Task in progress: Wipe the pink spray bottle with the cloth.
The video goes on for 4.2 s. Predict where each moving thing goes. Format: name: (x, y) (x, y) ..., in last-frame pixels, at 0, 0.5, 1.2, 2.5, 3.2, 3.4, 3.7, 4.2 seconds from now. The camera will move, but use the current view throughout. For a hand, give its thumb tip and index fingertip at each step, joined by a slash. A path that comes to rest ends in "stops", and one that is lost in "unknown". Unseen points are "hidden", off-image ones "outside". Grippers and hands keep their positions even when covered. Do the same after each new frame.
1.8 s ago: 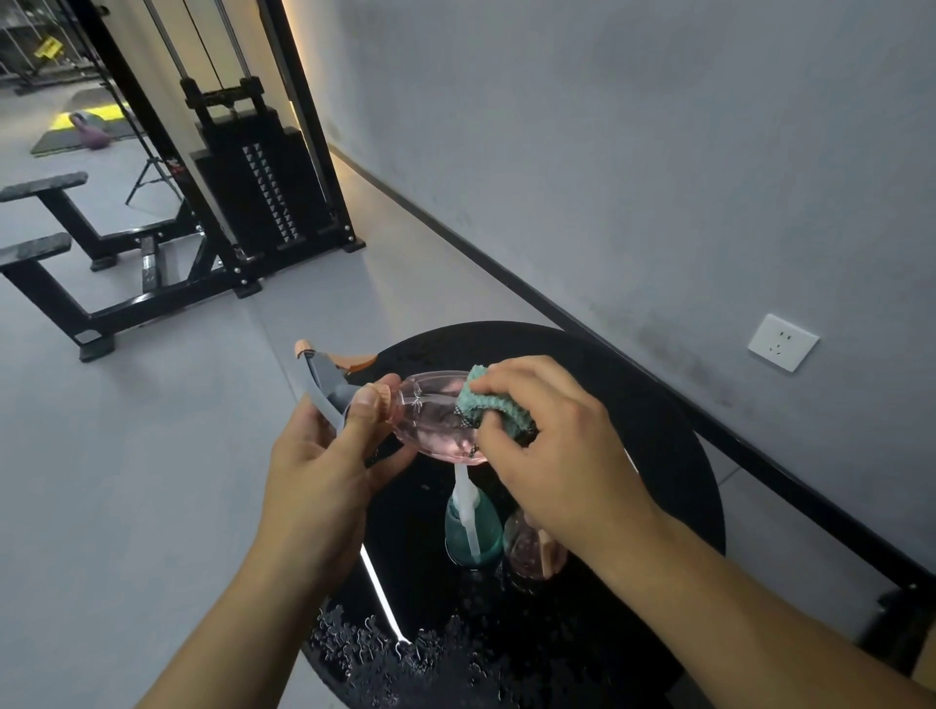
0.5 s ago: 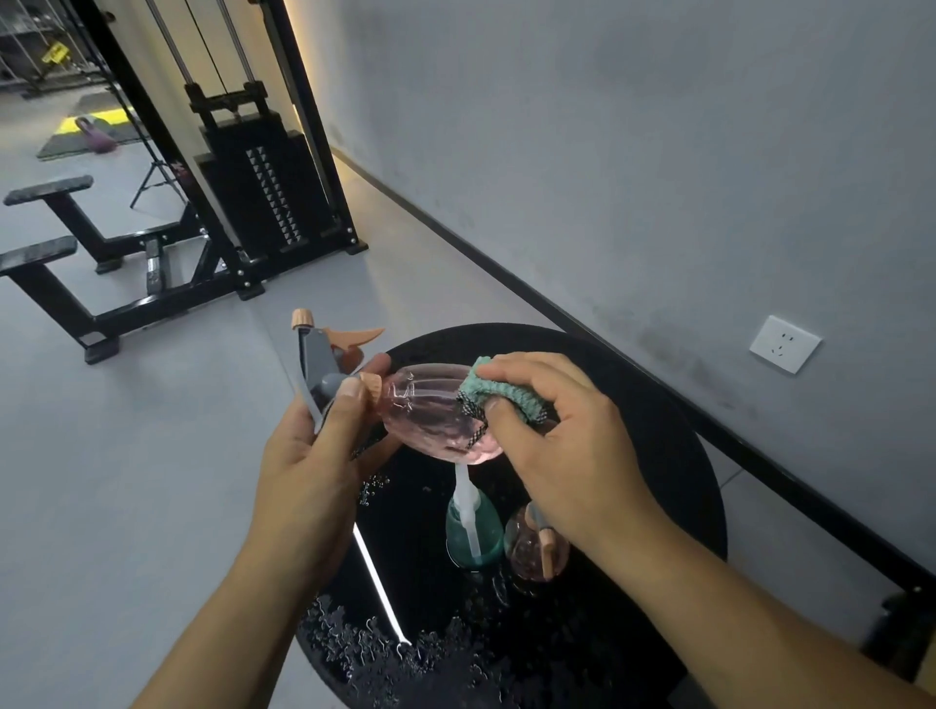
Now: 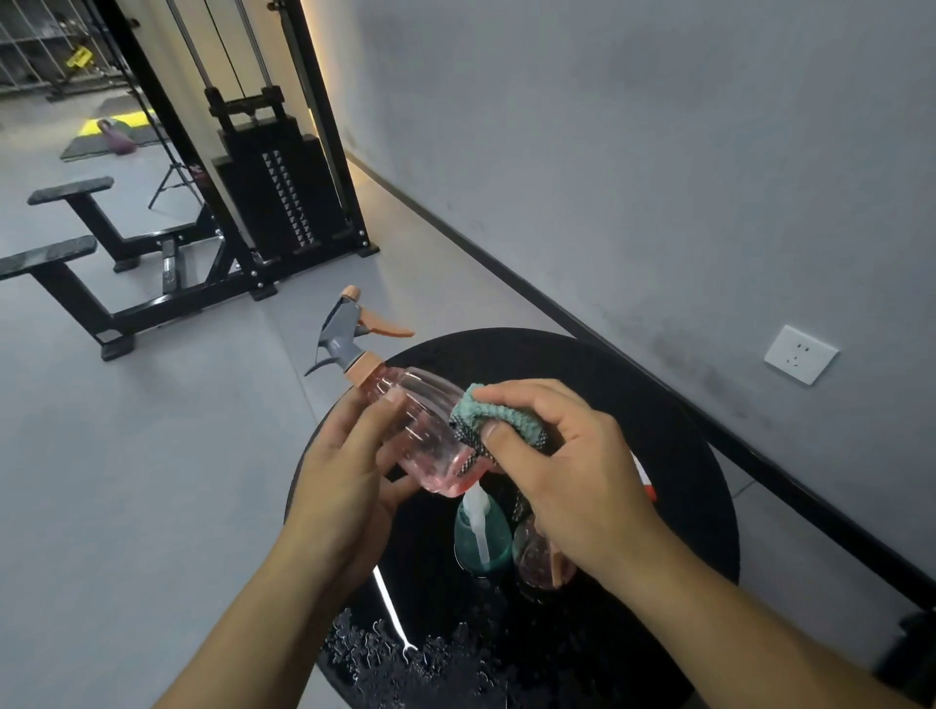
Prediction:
pink spray bottle: (409, 414) (379, 418) (405, 402) (457, 459) (454, 460) (450, 454) (453, 457) (461, 464)
teal cleaning cloth: (490, 418) (504, 406) (519, 390) (504, 356) (481, 383) (490, 373) (506, 371) (494, 372)
left hand: (403, 399)/(414, 386) (357, 385)/(399, 388) (429, 439)/(414, 403) (470, 516)/(467, 430) (467, 510)/(462, 433) (461, 499)/(458, 426) (458, 502)/(458, 427) (467, 514)/(471, 439)
right hand: (494, 427)/(475, 395) (507, 414)/(493, 383) (522, 397)/(511, 367) (528, 371)/(509, 332) (501, 399)/(477, 365) (506, 393)/(486, 354) (522, 387)/(503, 349) (512, 388)/(493, 350)

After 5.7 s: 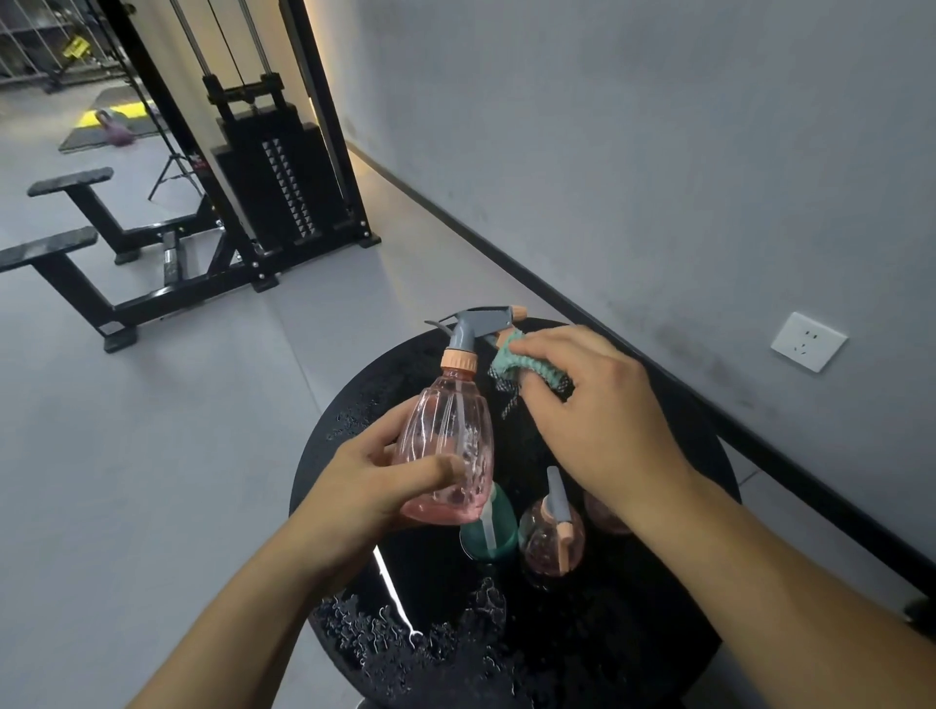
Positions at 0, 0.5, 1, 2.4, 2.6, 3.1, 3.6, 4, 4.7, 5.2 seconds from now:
pink spray bottle: (452, 428) (447, 424) (456, 427) (426, 414) (438, 424) (431, 425) (431, 429) (432, 428) (398, 407) (401, 396)
teal cleaning cloth: (521, 367) (525, 370) (527, 362) (539, 354) (538, 347) (519, 367) (501, 384) (509, 373) (546, 350) (539, 359)
left hand: (455, 476)/(454, 402) (451, 479)/(453, 401) (467, 477)/(457, 400) (448, 489)/(415, 388) (447, 499)/(431, 396) (432, 497)/(421, 399) (433, 499)/(422, 401) (435, 499)/(424, 400) (420, 460)/(402, 383) (417, 421)/(420, 394)
right hand: (534, 370)/(515, 337) (531, 369)/(517, 346) (538, 371)/(522, 336) (549, 356)/(537, 327) (549, 353)/(533, 321) (539, 378)/(514, 343) (524, 395)/(493, 360) (534, 386)/(504, 353) (563, 363)/(543, 328) (555, 371)/(535, 337)

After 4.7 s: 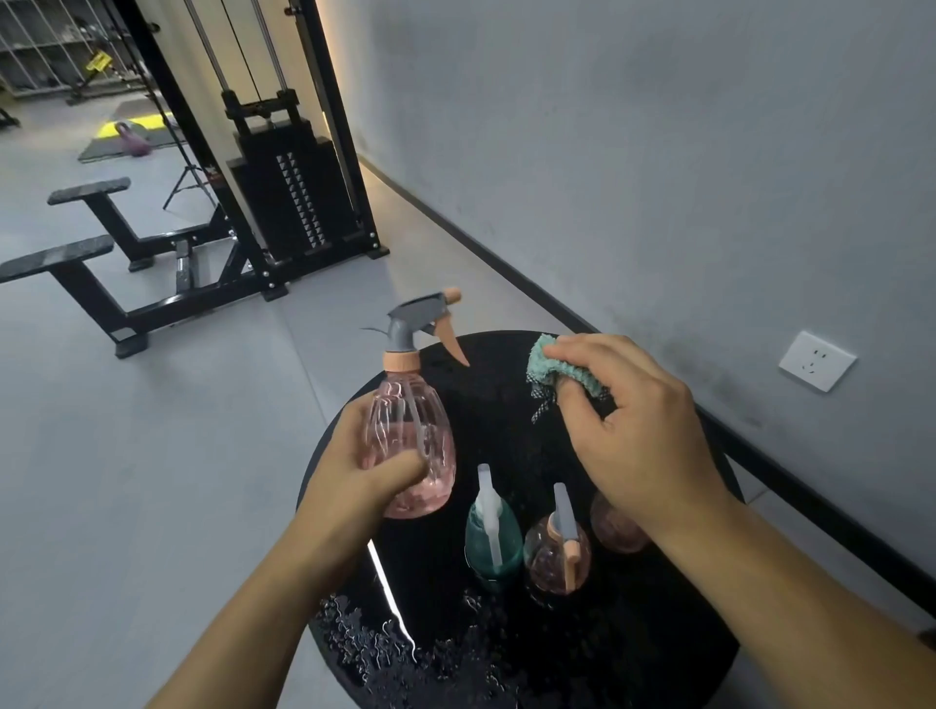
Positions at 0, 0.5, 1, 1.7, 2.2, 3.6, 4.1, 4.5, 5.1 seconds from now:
pink spray bottle: (408, 422) (412, 411) (412, 413) (453, 423) (477, 445) (480, 462) (493, 471) stops
teal cleaning cloth: (556, 368) (549, 377) (548, 379) (552, 375) (534, 366) (552, 392) (574, 373) (545, 387) (522, 399)
left hand: (430, 476)/(412, 398) (428, 437)/(430, 409) (413, 412)/(436, 406) (450, 454)/(463, 430) (457, 453)/(473, 410) (454, 464)/(474, 426) (467, 474)/(481, 431) (474, 477)/(482, 432) (477, 478)/(479, 428)
right hand: (573, 382)/(553, 347) (564, 389)/(545, 355) (563, 392)/(541, 358) (566, 385)/(547, 352) (548, 389)/(537, 350) (562, 405)/(546, 378) (582, 387)/(569, 357) (561, 402)/(541, 363) (543, 418)/(520, 378)

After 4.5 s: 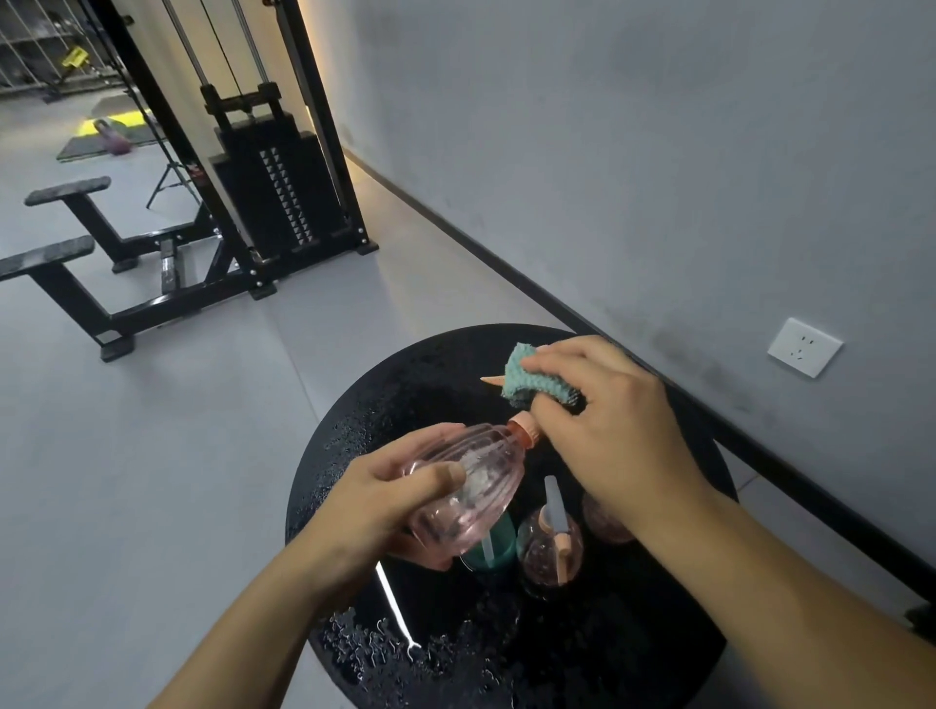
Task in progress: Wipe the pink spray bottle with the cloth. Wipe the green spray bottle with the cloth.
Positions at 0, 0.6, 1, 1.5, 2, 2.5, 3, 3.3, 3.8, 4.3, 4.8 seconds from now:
pink spray bottle: (481, 469) (479, 472) (474, 465) (457, 444) (461, 443) (453, 438) (462, 442) (462, 442) (449, 432) (394, 444) (374, 521)
teal cleaning cloth: (531, 380) (508, 393) (527, 379) (547, 380) (543, 369) (538, 376) (534, 369) (537, 365) (532, 385) (527, 394) (502, 424)
left hand: (461, 473)/(469, 428) (464, 474)/(466, 423) (462, 471)/(460, 422) (433, 458)/(445, 406) (440, 456)/(448, 406) (434, 445)/(440, 398) (440, 449)/(445, 400) (443, 450)/(445, 400) (431, 444)/(431, 400) (413, 499)/(381, 437) (405, 560)/(369, 508)
right hand: (547, 395)/(527, 356) (530, 412)/(506, 372) (544, 397)/(525, 359) (559, 388)/(541, 362) (556, 384)/(542, 351) (551, 391)/(535, 364) (550, 385)/(534, 354) (552, 383)/(536, 350) (548, 397)/(528, 372) (540, 404)/(523, 376) (514, 430)/(495, 405)

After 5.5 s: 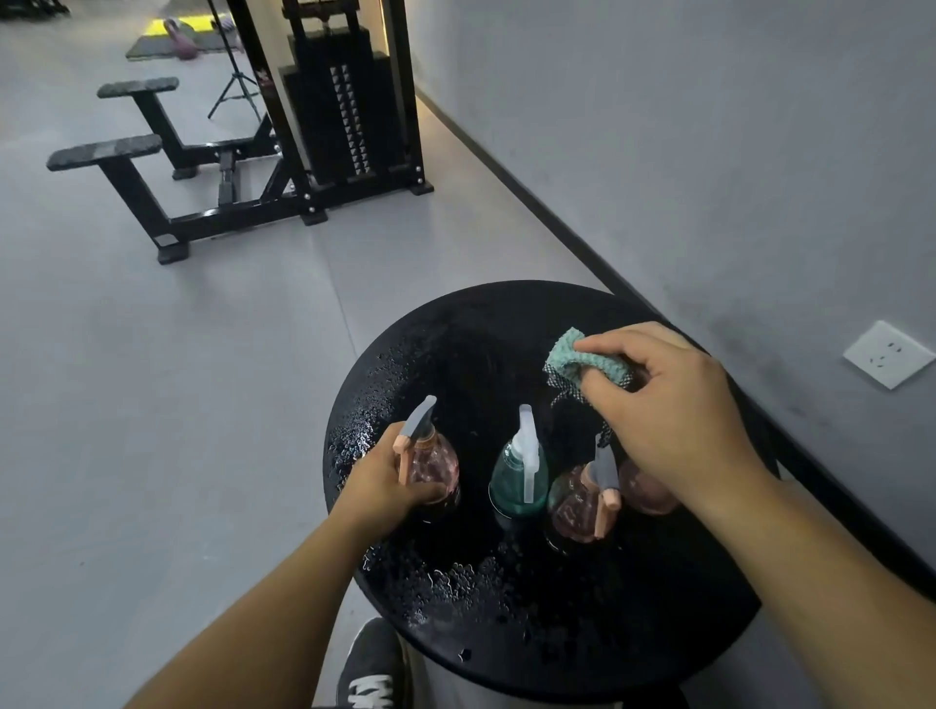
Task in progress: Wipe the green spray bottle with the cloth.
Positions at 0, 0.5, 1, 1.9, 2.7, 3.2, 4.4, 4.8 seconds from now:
pink spray bottle: (427, 456) (426, 466) (463, 467) stops
teal cleaning cloth: (579, 364) (582, 362) (594, 388) (656, 381) (643, 381) (639, 381) (549, 352) (555, 356)
green spray bottle: (521, 468) (521, 468) (521, 468) (529, 472) (520, 476) (520, 472) (521, 387) (531, 389)
left hand: (446, 491)/(424, 434) (434, 514)/(417, 424) (430, 480)/(405, 375) (518, 463)/(541, 417) (533, 473)/(515, 454) (528, 440)/(524, 442) (482, 321)/(498, 326) (495, 323)/(513, 330)
right hand: (592, 373)/(576, 346) (595, 371)/(578, 343) (608, 395)/(590, 368) (671, 387)/(655, 363) (657, 390)/(642, 364) (655, 390)/(636, 364) (559, 357)/(550, 330) (566, 355)/(551, 330)

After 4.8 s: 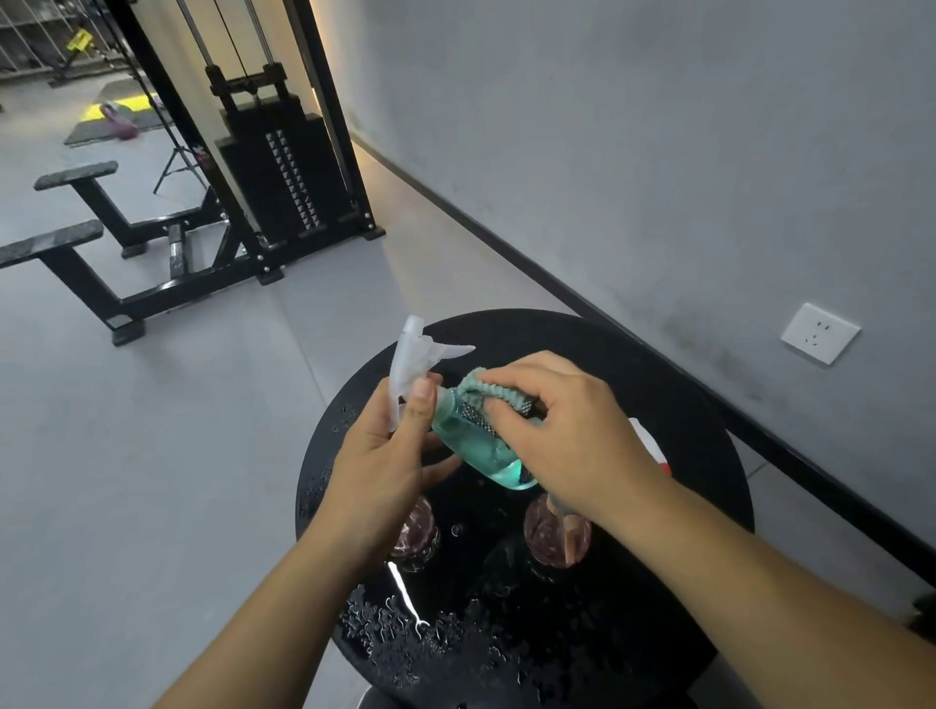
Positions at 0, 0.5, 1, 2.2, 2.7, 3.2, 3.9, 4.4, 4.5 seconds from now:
teal cleaning cloth: (487, 398) (516, 391) (538, 390) (532, 389) (498, 394) (507, 392) (536, 385) (523, 387) (539, 377)
green spray bottle: (469, 433) (472, 419) (463, 405) (461, 402) (470, 413) (465, 400) (464, 388) (476, 396) (478, 387)
left hand: (423, 377)/(446, 378) (424, 378)/(445, 375) (402, 367)/(424, 366) (394, 364)/(425, 374) (420, 374)/(444, 372) (400, 368)/(433, 375) (382, 357)/(417, 364) (412, 363)/(441, 370) (405, 362)/(435, 363)
right hand: (497, 396)/(481, 373) (515, 388)/(502, 372) (537, 385)/(524, 370) (532, 390)/(522, 373) (498, 399)/(491, 373) (506, 404)/(495, 380) (536, 395)/(528, 375) (525, 387)/(508, 364) (544, 376)/(527, 352)

